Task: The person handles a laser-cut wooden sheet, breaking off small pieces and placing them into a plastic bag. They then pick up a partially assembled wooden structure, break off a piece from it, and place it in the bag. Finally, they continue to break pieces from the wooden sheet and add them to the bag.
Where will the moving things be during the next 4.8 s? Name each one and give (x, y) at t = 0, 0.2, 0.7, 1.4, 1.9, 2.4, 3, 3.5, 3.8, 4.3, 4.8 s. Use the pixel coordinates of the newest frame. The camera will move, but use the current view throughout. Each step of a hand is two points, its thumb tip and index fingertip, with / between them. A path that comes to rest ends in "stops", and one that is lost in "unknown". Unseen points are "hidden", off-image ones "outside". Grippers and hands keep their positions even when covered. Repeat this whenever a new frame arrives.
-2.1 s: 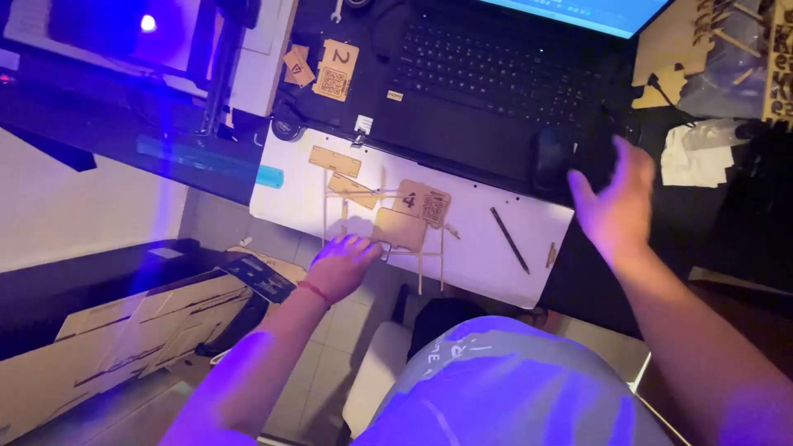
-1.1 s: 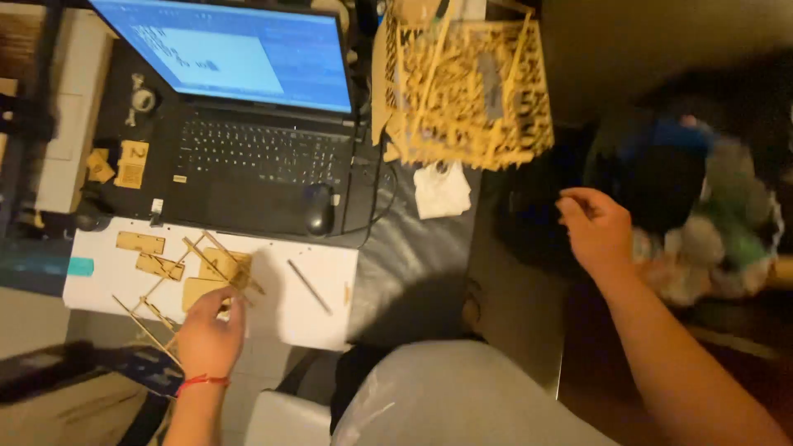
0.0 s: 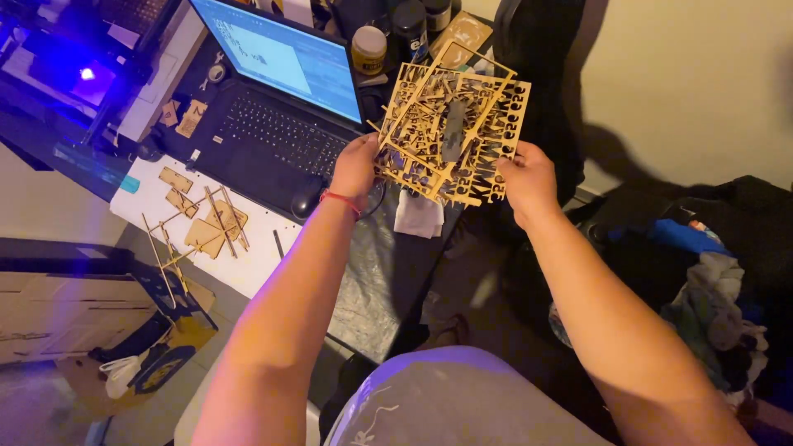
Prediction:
laser-cut letter sheet with scraps: (451, 134) (449, 133) (445, 129) (360, 224) (356, 294) (353, 296) (332, 295) (361, 253) stops
rectangular wooden offcut frame: (446, 119) (444, 116) (437, 110) (348, 214) (358, 287) (364, 286) (354, 288) hidden hidden hidden hidden
dark gray strip: (454, 130) (451, 128) (447, 123) (357, 234) (360, 302) (364, 301) (353, 305) hidden hidden hidden hidden
translucent plastic bag of wood scraps: hidden hidden hidden (447, 131) (447, 131) (447, 131) (447, 131) (447, 131) (444, 134) (446, 126) (443, 115)
left hand: (377, 137)/(382, 137) (371, 137)/(378, 135) (361, 141)/(366, 135) (271, 261)/(277, 249) (296, 294)/(303, 291) (312, 283)/(313, 276) (305, 281)/(303, 272) (372, 179)/(369, 175) (389, 170)/(393, 173) (387, 162)/(391, 171) (427, 211)/(410, 191)
right hand: (498, 156)/(508, 145) (497, 153)/(508, 141) (495, 149)/(506, 133) (415, 258)/(422, 233) (393, 332)/(406, 317) (381, 336)/(403, 323) (420, 322)/(423, 308) (506, 176)/(505, 176) (494, 157)/(492, 164) (507, 151)/(516, 156) (521, 112)/(532, 119)

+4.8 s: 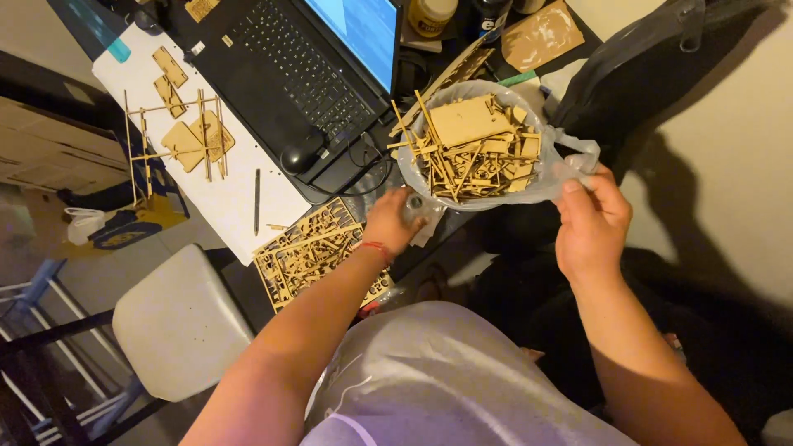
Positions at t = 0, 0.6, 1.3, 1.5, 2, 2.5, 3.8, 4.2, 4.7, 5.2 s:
flat rounded wooden plate: (468, 120) (468, 120) (468, 120) (468, 120) (468, 120) (468, 120) (476, 137) (490, 134) (471, 135) (497, 108)
left hand: (423, 221)/(414, 192) (382, 218)/(396, 185) (414, 160)/(408, 169) (413, 166)/(412, 175) (384, 135)/(388, 150) (410, 149)/(402, 141) (389, 127)/(387, 71) (384, 127)/(380, 69) (456, 155)/(460, 129) (426, 133)/(435, 96)
right hand: (563, 182)/(570, 197) (585, 170)/(576, 188) (595, 175)/(599, 202) (590, 174)/(591, 195) (621, 166)/(628, 169) (604, 150)/(590, 128) (491, 158)/(480, 150) (590, 133)/(592, 121) (483, 162)/(480, 136) (519, 109)/(514, 101)

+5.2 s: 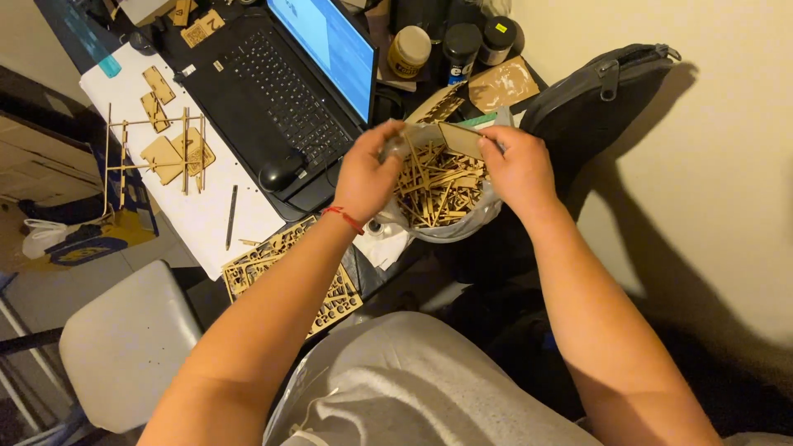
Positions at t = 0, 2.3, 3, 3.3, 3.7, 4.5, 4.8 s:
translucent plastic bag of wood scraps: (444, 182) hidden hidden (236, 369) outside outside outside
flat rounded wooden plate: (462, 140) hidden hidden hidden outside outside outside
left hand: (397, 156)/(406, 125) (380, 214)/(380, 180) outside outside outside outside outside

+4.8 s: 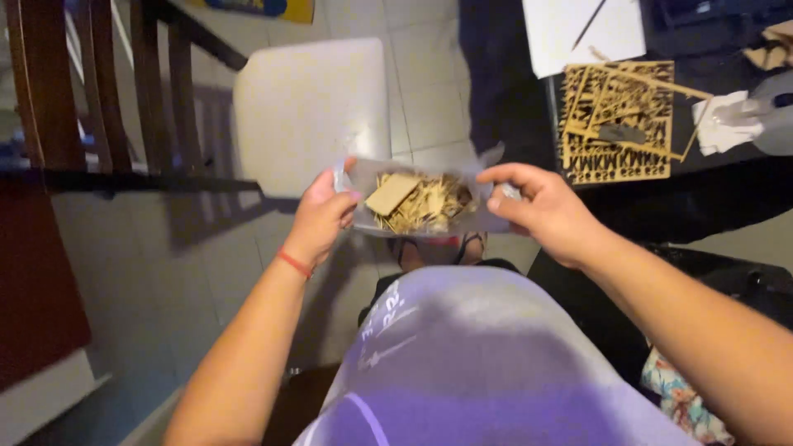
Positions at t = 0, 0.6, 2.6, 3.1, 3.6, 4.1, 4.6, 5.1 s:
translucent plastic bag of wood scraps: (419, 201) (408, 183) outside outside outside outside outside outside
flat rounded wooden plate: (392, 195) (384, 173) outside outside outside outside outside outside
left hand: (353, 196)/(349, 160) (365, 188)/(365, 147) outside outside outside outside outside outside
right hand: (497, 197)/(485, 173) (487, 186)/(479, 170) outside outside outside outside outside outside

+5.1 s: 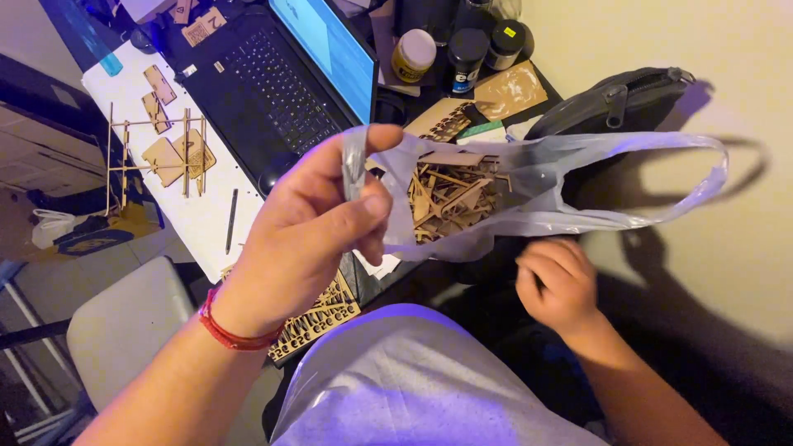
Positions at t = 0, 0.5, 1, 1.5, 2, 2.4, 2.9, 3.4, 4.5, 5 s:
rectangular wooden offcut frame: hidden hidden hidden hidden (294, 286) (294, 286) (285, 286) (298, 283) (279, 288) (241, 346)
translucent plastic bag of wood scraps: (456, 198) (451, 203) (455, 188) (423, 188) (432, 199) stops
left hand: (385, 203)/(400, 138) (349, 193)/(339, 135) (421, 213)/(424, 186) (367, 199)/(372, 165) (223, 283)/(228, 268) (243, 337)/(230, 318) (247, 319)/(247, 310) (261, 325)/(266, 318) (240, 340)/(245, 330) (173, 350)/(195, 326)
right hand: (524, 263)/(523, 263) (544, 260)/(543, 268) (480, 203)/(465, 180) (461, 219)/(461, 206) (420, 350)/(405, 344) (316, 322)/(309, 305) (301, 312)/(297, 296) (292, 310)/(297, 289) (301, 269)/(292, 259) (292, 306)/(272, 292)

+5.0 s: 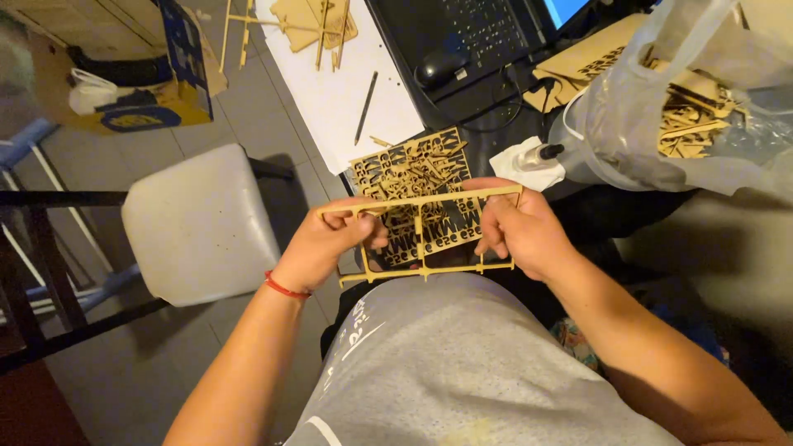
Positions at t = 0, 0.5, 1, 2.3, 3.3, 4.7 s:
rectangular wooden offcut frame: (421, 233) (427, 219) (441, 237) (572, 176) (501, 226) (696, 83)
left hand: (369, 220)/(379, 200) (356, 170)/(367, 152) (343, 121)/(358, 130) (473, 215)/(478, 227) (394, 191)/(417, 214) (719, 103)/(702, 59)
right hand: (493, 199)/(469, 181) (485, 228)/(463, 202) (508, 266)/(480, 247) (633, 212)/(599, 163) (555, 224)/(511, 222) (742, 89)/(735, 69)

